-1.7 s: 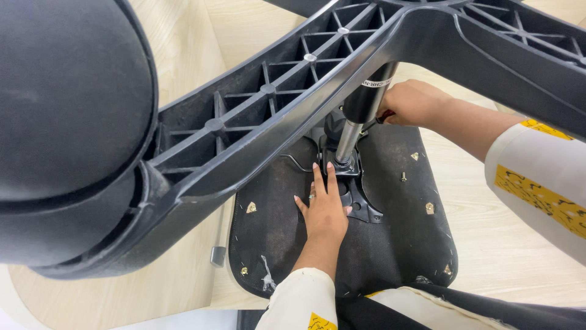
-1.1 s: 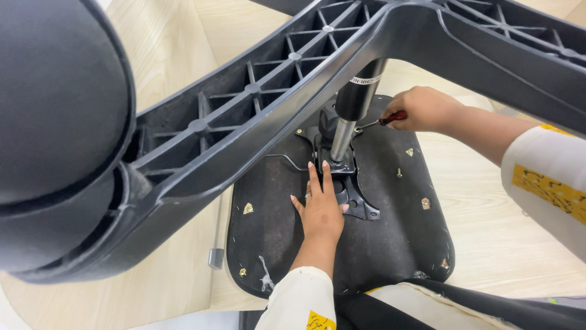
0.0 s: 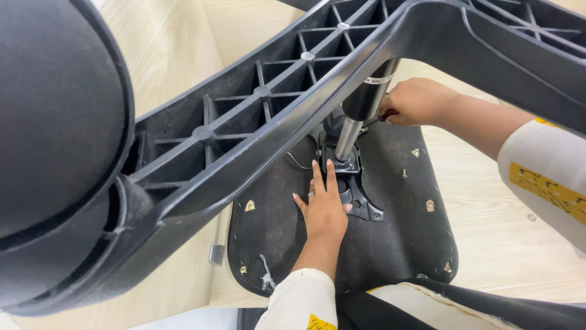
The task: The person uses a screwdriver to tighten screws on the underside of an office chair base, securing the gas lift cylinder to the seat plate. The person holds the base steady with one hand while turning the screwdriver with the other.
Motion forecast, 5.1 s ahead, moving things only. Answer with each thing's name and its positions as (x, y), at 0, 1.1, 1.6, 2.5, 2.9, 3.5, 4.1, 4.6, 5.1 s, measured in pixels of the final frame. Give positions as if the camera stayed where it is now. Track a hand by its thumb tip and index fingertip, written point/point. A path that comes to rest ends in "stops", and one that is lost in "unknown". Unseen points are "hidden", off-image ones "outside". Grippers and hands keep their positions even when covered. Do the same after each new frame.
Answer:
right hand: (393, 122)/(385, 115) (379, 119)/(374, 115) (384, 115)/(387, 116) (390, 123)/(385, 117) (390, 115)/(392, 117) (393, 125)/(392, 117) (397, 117)/(383, 119) (395, 121)/(390, 116) (395, 121)/(405, 112)

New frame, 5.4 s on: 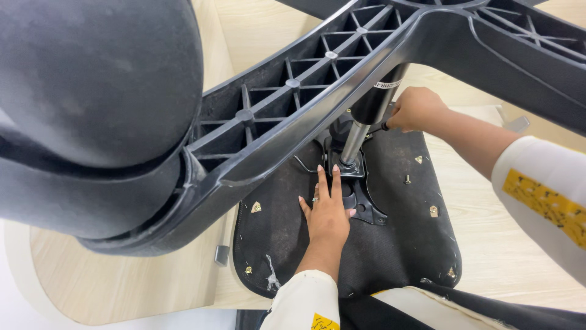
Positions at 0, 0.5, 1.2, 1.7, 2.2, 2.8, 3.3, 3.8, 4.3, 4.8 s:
right hand: (392, 127)/(398, 124) (379, 128)/(393, 125) (394, 134)/(399, 122) (405, 132)/(390, 130) (389, 133)/(410, 134) (390, 136)/(401, 125) (398, 134)/(389, 128) (390, 131)/(405, 137) (389, 138)/(397, 125) (396, 136)/(386, 126)

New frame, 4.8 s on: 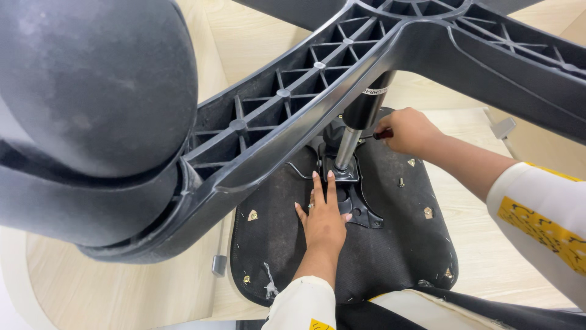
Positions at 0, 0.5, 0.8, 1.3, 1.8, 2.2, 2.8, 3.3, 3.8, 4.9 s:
red and black screwdriver: (382, 135) (386, 137) (388, 131) (388, 129) (387, 125) (385, 124) (381, 120) (380, 121) (384, 120) (380, 115)
right hand: (389, 141)/(379, 132) (387, 144)/(390, 129) (396, 140)/(399, 128) (395, 135)/(392, 123) (395, 132)/(393, 120) (393, 129)/(392, 118) (385, 115)/(393, 103) (383, 108)/(389, 98) (394, 120)/(387, 101) (381, 116)/(389, 98)

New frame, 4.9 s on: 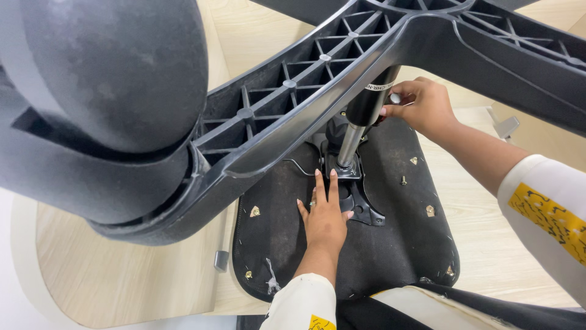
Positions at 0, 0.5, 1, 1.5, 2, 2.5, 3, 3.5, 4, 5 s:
right hand: (384, 114)/(392, 96) (394, 94)/(397, 84) (397, 103)/(401, 80) (395, 100)/(395, 93) (392, 105)/(400, 94) (385, 114)/(396, 99) (394, 115)/(398, 102) (401, 114)/(406, 102) (385, 114)/(391, 104) (390, 115)/(395, 101)

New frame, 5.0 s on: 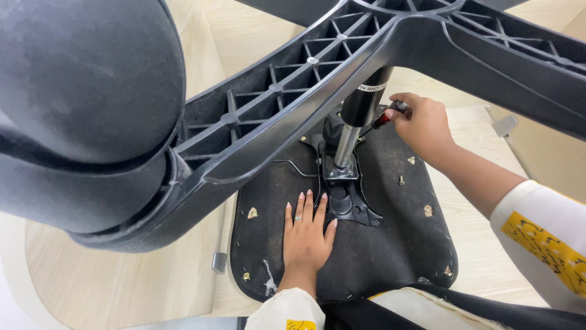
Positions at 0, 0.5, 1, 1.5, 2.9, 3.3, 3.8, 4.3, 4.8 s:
red and black screwdriver: (382, 120) (383, 122) (384, 123) (387, 124) (390, 132) (388, 131) (392, 129) (391, 131) (387, 126)
right hand: (388, 114)/(393, 100) (392, 115)/(391, 104) (394, 119)/(401, 105) (393, 115)/(403, 102) (396, 127)/(411, 116) (394, 136)/(399, 121) (400, 129)/(411, 121) (398, 127)/(408, 121) (395, 121)/(402, 114)

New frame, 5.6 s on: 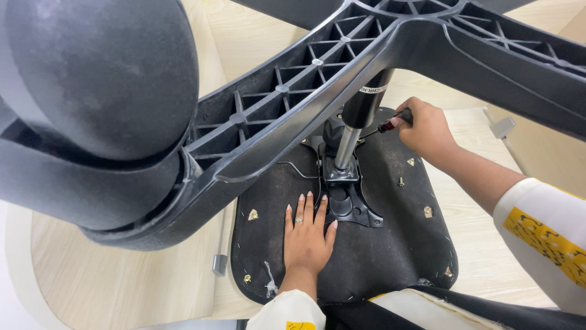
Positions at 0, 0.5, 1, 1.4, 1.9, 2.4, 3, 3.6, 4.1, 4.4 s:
left hand: (336, 222)/(323, 197) (360, 206)/(361, 193) (389, 158)/(382, 121) (378, 163)/(378, 114) (378, 162)/(371, 115) (384, 163)/(375, 119) (375, 168)/(377, 142) (336, 202)/(320, 183) (336, 202)/(317, 180) (333, 199)/(312, 184)
right hand: (395, 121)/(402, 116) (384, 124)/(396, 104) (389, 132)/(386, 113) (386, 128)/(391, 114) (389, 127)/(379, 111) (386, 127)/(389, 113) (390, 122)/(393, 111) (389, 117)/(389, 103) (393, 113)/(394, 101) (404, 116)/(400, 99)

